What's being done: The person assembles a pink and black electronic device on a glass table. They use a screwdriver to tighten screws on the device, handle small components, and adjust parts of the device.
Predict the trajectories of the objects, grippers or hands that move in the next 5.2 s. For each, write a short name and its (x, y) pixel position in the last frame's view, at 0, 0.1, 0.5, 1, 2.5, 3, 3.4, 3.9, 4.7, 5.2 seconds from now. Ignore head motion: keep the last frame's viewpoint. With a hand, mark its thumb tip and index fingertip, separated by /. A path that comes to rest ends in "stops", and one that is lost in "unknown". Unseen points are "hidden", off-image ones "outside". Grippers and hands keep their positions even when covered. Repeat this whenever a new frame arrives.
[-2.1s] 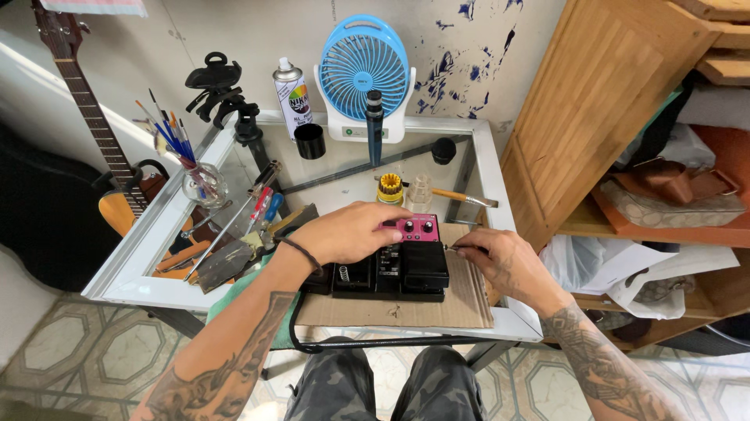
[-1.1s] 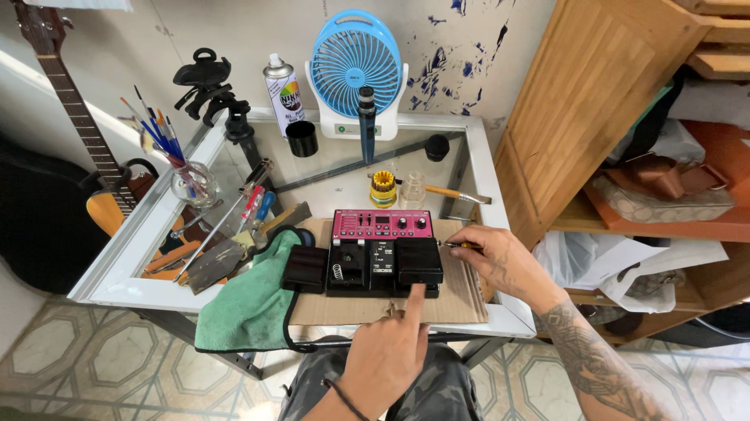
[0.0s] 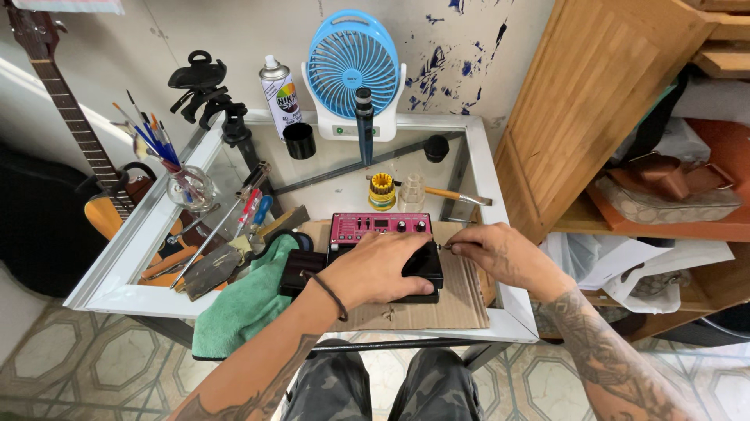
yellow and black screwdriver: (459, 247) (457, 247) (463, 245) (466, 246) (467, 259) (484, 291) stops
black footswitch pedal cover: (424, 263) (424, 264) (422, 262) (422, 262) (420, 260) (425, 264) (425, 264) (426, 263) (423, 228) (383, 211)
thin metal hinge pin: hidden hidden hidden hidden hidden hidden (440, 246) (458, 242) (445, 247) hidden
left hand: (428, 291)/(426, 236) (428, 292)/(426, 239) (426, 292)/(425, 234) (427, 291)/(426, 233) (425, 289)/(426, 230) (424, 299)/(434, 234) (422, 301)/(435, 230) (419, 304)/(436, 230) (423, 247)/(425, 207) (386, 231)/(388, 188)
right hand: (457, 250)/(451, 245) (458, 250)/(451, 244) (455, 254)/(454, 233) (462, 255)/(464, 239) (469, 261)/(468, 251) (442, 252)/(439, 241) (450, 252)/(452, 245) (477, 249)/(474, 246) (458, 259)/(458, 240) (417, 297)/(415, 281)

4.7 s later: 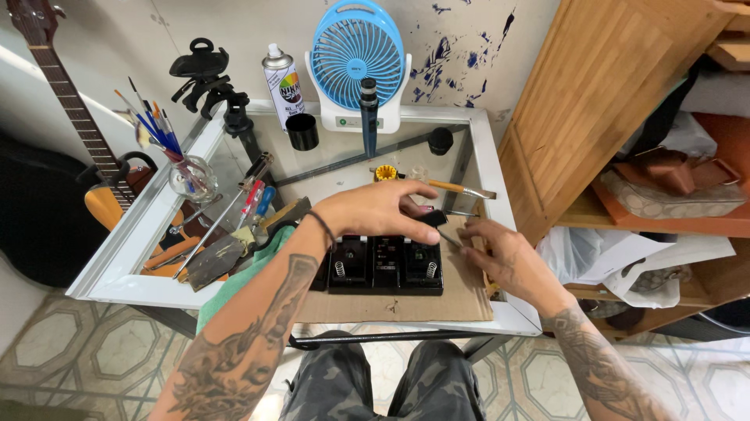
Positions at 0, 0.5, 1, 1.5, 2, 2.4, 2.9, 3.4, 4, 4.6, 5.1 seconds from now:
black footswitch pedal cover: (430, 220) (389, 202) (385, 210) (385, 215) (388, 216) (395, 217) (395, 218) (398, 219) (401, 220) (384, 206) (393, 208)
left hand: (430, 240)/(432, 198) (394, 223)/(395, 178) (387, 232)/(387, 185) (388, 238)/(389, 191) (388, 242)/(392, 191) (394, 243)/(399, 193) (394, 243)/(401, 192) (397, 245)/(401, 192) (399, 247)/(409, 195) (387, 229)/(389, 179) (395, 231)/(396, 180)
right hand: (465, 252)/(465, 232) (423, 290)/(422, 274) (428, 289)/(420, 271) (440, 283)/(424, 269) (443, 278)/(427, 264) (442, 290)/(423, 273) (435, 291)/(416, 275) (430, 289)/(416, 274) (434, 271)/(433, 271) (429, 267)/(436, 266) (430, 269)/(440, 274)

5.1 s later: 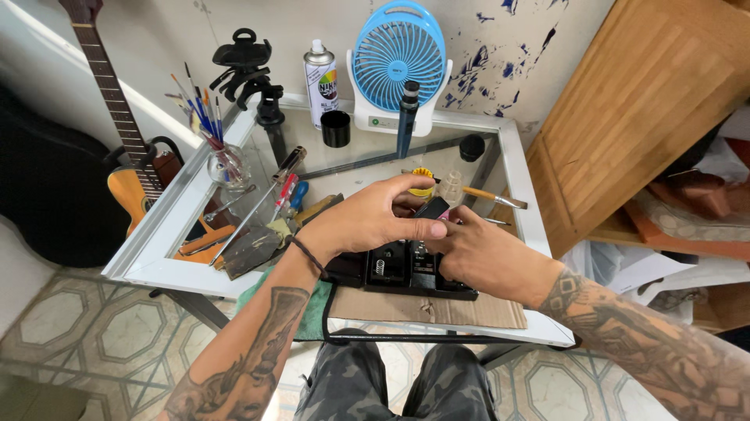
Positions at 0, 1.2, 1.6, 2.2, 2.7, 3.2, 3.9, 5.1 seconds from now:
black footswitch pedal cover: (431, 210) (509, 212) (509, 209) (514, 211) (513, 214) (519, 212) (534, 208) (503, 243)
red-handled screwdriver: (286, 193) (287, 183) (282, 129) (437, 211) (442, 216) (444, 203) (451, 216) (494, 203)
left hand: (437, 233)/(432, 183) (278, 181)/(271, 186) (285, 139)/(273, 134) (434, 209)/(435, 197) (438, 222)/(436, 212) (443, 207)/(440, 196) (448, 219)/(442, 209) (487, 210)/(482, 199)
right hand: (458, 273)/(468, 278) (523, 211)/(521, 198) (522, 207)/(520, 195) (527, 208)/(524, 196) (526, 212)/(524, 200) (532, 211)/(531, 199) (551, 205)/(547, 194) (513, 233)/(521, 228)

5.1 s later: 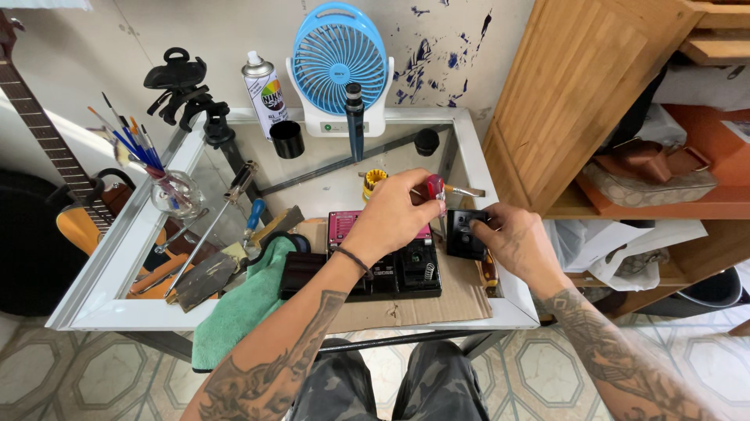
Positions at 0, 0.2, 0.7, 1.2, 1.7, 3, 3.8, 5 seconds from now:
black footswitch pedal cover: (468, 234) (471, 230) (499, 261) (484, 266) (502, 249) (491, 255) (487, 275) (449, 207)
red-handled screwdriver: (438, 201) (433, 196) (425, 188) (384, 169) (346, 214) (348, 194) (415, 151) (228, 224)
left hand: (441, 206)/(436, 195) (434, 202)/(428, 194) (428, 187)/(420, 182) (387, 160)/(383, 160) (349, 217)/(345, 206) (350, 198)/(349, 189) (422, 148)/(416, 143) (338, 192)/(336, 187)
right hand: (475, 224)/(484, 217) (480, 221)/(489, 214) (492, 240)/(470, 246) (470, 249)/(446, 245) (495, 226)/(469, 225) (479, 233)/(451, 230) (478, 260)/(447, 244) (459, 197)/(453, 183)

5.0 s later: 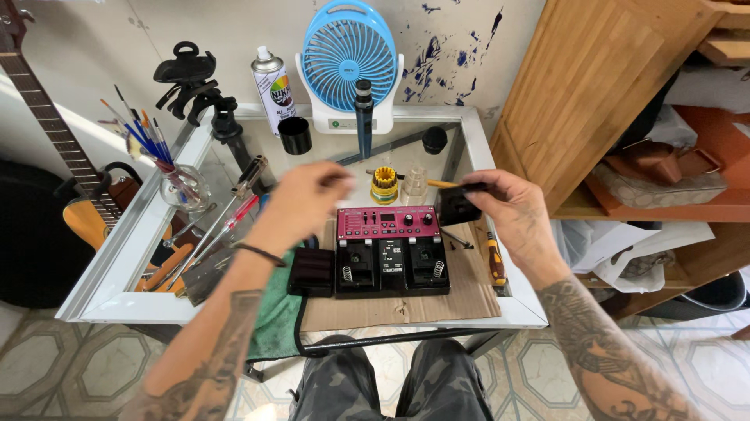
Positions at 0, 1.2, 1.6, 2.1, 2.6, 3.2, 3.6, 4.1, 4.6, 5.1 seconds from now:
black footswitch pedal cover: (459, 205) (429, 222) (427, 237) (430, 255) (431, 261) (426, 257) stops
thin metal hinge pin: (455, 239) hidden hidden (455, 239) (460, 224) (471, 239) (473, 240) (471, 240) (471, 242) (461, 238)
left hand: (349, 187)/(347, 183) (420, 226)/(415, 221) (417, 255)/(422, 232) (414, 283)/(417, 242) (414, 290)/(418, 246) (428, 289)/(427, 235) (433, 284)/(429, 237) (437, 282)/(434, 238) (438, 283)/(436, 241) (437, 286)/(432, 235)
right hand: (470, 195)/(464, 181) (446, 228)/(436, 209) (457, 231)/(442, 219) (469, 239)/(470, 236) (475, 234)/(475, 225) (484, 244)/(482, 235) (487, 246)/(484, 240) (484, 245)/(481, 236) (484, 249)/(481, 241) (476, 241)/(470, 230)

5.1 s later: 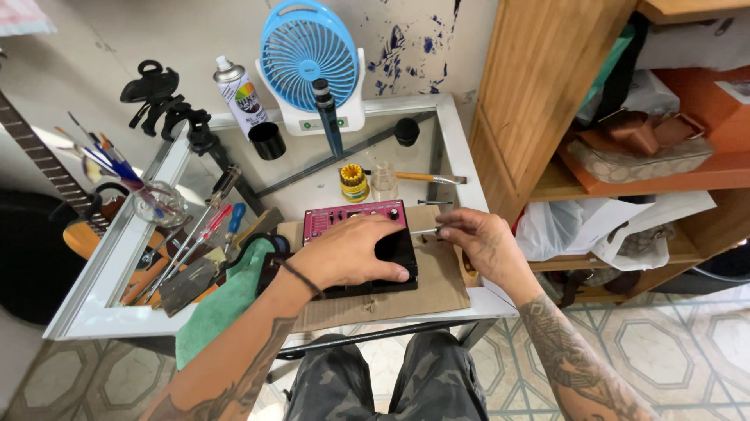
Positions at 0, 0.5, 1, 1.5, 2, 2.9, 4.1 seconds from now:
yellow and black screwdriver: (470, 265) (470, 265) hidden hidden hidden (462, 252) (442, 213)
left hand: (402, 281)/(399, 230) (400, 285)/(395, 234) (402, 282)/(395, 242) (402, 282)/(396, 237) (401, 279)/(394, 242) (407, 278)/(400, 230) (414, 214)/(414, 212)
right hand: (444, 232)/(439, 221) (440, 236)/(439, 231) (439, 235)/(439, 230) (431, 227)/(436, 235) (410, 227)/(419, 234) (456, 249)/(476, 240) (430, 223)/(432, 211)

